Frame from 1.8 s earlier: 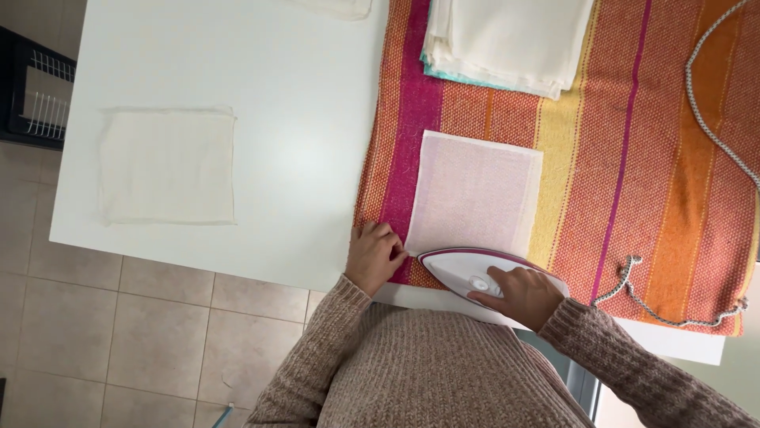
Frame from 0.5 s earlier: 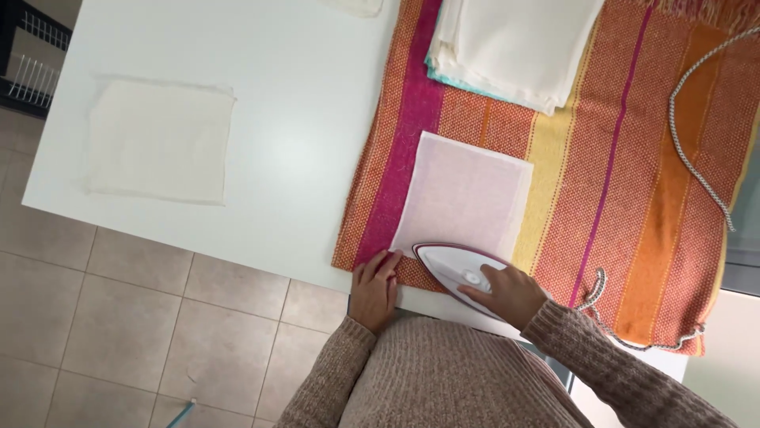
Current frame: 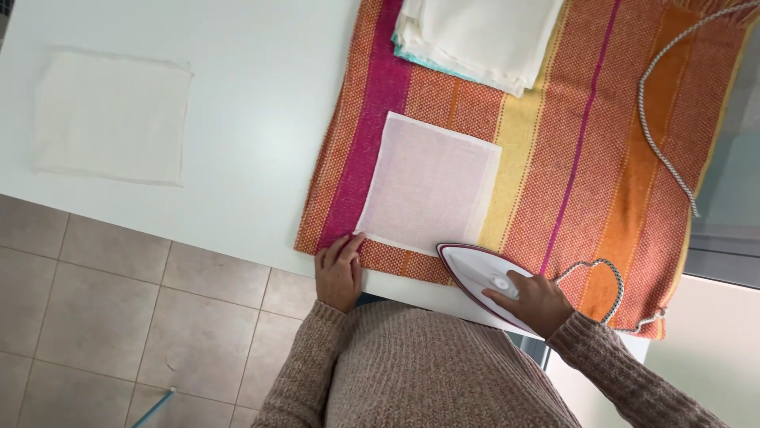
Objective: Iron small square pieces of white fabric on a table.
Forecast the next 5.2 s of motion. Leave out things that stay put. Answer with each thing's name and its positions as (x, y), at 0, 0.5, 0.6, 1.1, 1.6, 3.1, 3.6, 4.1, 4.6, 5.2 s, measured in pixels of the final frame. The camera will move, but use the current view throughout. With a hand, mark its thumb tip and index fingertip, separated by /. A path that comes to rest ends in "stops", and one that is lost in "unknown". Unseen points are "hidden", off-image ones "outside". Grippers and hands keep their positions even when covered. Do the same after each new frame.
white and magenta iron: (501, 288) (466, 271) (448, 264) (409, 250) (472, 279) hidden (536, 241) stops
white fabric square: (430, 187) (430, 187) (430, 187) (430, 187) (430, 187) (424, 197) (446, 170) (475, 30) (486, 14) (486, 14)
left hand: (356, 255)/(360, 255) (351, 251)/(353, 250) (345, 249)/(347, 248) (324, 246)/(328, 245) (345, 254)/(353, 255) (356, 194)/(371, 181) (388, 163)/(387, 157) outside outside outside
right hand: (488, 294)/(507, 283) (450, 283)/(468, 261) (431, 274)/(449, 254) (386, 255)/(410, 242) (455, 286)/(477, 274) (415, 127)/(417, 116) (496, 112)/(495, 91) outside outside (457, 92)/(469, 74)

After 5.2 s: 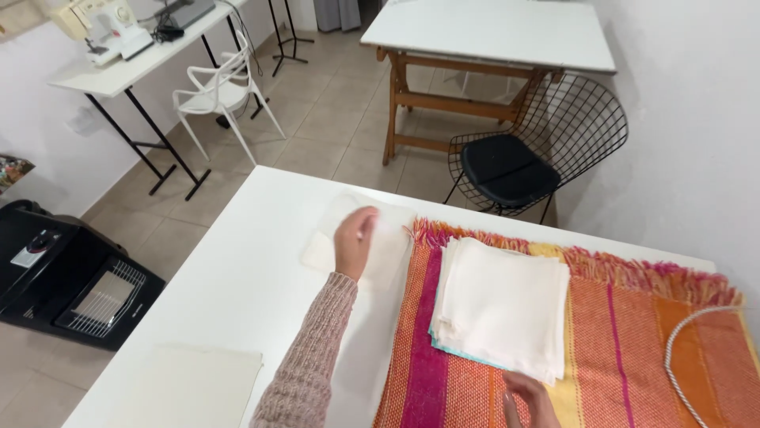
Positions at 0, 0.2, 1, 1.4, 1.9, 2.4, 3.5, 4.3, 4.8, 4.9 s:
white fabric square: (362, 238) (459, 357) outside outside outside outside outside outside stops
left hand: (377, 224)/(379, 215) (471, 326)/(478, 318) (461, 411)/(473, 402) outside outside outside outside outside outside outside
right hand: (503, 397)/(512, 382) (462, 386)/(498, 324) outside outside outside outside outside outside outside outside

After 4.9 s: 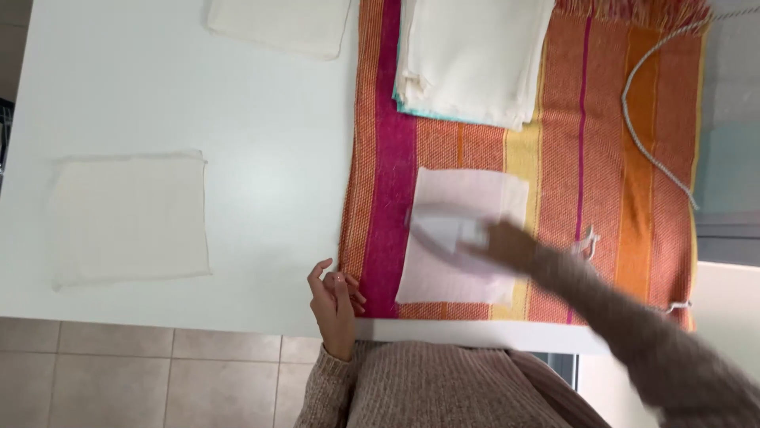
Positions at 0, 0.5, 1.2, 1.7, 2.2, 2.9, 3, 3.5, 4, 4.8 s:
white and magenta iron: (468, 240) (497, 202) (532, 204) (513, 219) (453, 204) (452, 202) (445, 211) (432, 246) (571, 254) (607, 213)
white fabric square: (463, 237) (463, 237) (473, 230) (460, 221) (467, 217) (478, 212) (478, 212) (478, 212) (478, 212) (463, 239)
left hand: (336, 274)/(332, 260) (377, 241)/(370, 221) (427, 176)/(414, 157) (422, 162)/(413, 164) (417, 150)/(410, 151) (415, 131)/(411, 131) (408, 131)/(406, 126) (400, 123)/(404, 121) (424, 168)/(417, 142) (423, 172)/(422, 168)
right hand: (453, 253)/(471, 237) (472, 196)/(494, 197) (508, 195)/(538, 202) (506, 209)/(529, 211) (442, 195)/(458, 204) (435, 189)/(456, 197) (428, 195)/(449, 201) (412, 232)/(432, 237) (571, 232)/(584, 243) (422, 177)/(428, 153)

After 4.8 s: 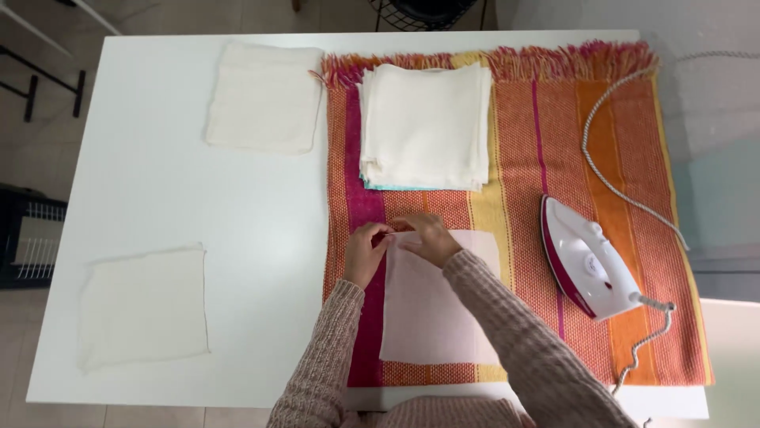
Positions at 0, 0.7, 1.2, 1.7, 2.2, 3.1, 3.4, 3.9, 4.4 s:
white and magenta iron: (585, 260) (585, 260) (585, 260) (585, 260) (585, 260) (542, 248) (527, 246) (502, 243) (477, 239)
left hand: (392, 237)/(392, 234) (388, 235)/(391, 231) (383, 238)/(390, 234) (388, 250)/(395, 228) (487, 281)/(484, 247) (476, 262)/(478, 240) (438, 235)/(443, 229) (412, 234)/(417, 232) (392, 235)/(398, 234)
right hand: (395, 241)/(399, 218) (485, 237)/(488, 231) (491, 240)/(489, 241) (494, 244)/(488, 242) (527, 224)/(527, 240) (538, 255)/(549, 240) (525, 252)/(535, 237) (495, 248)/(507, 232) (470, 244)/(484, 233)

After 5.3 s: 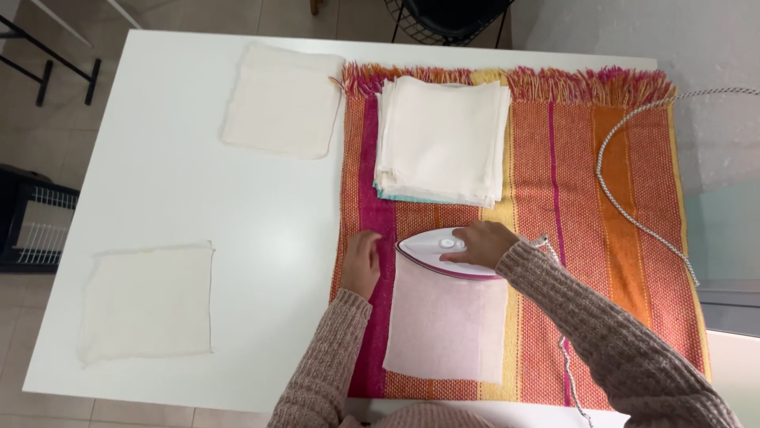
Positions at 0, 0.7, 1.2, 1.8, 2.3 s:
white and magenta iron: (454, 253) (437, 255) (429, 253) (492, 271) (517, 272)
left hand: (370, 247)/(379, 235) (358, 253)/(358, 232) (356, 253)/(356, 229) (403, 271)/(398, 239) (403, 268)/(397, 236)
right hand: (442, 255)/(459, 242) (422, 254)/(442, 240) (415, 250)/(435, 236) (476, 267)/(497, 256) (506, 267)/(526, 257)

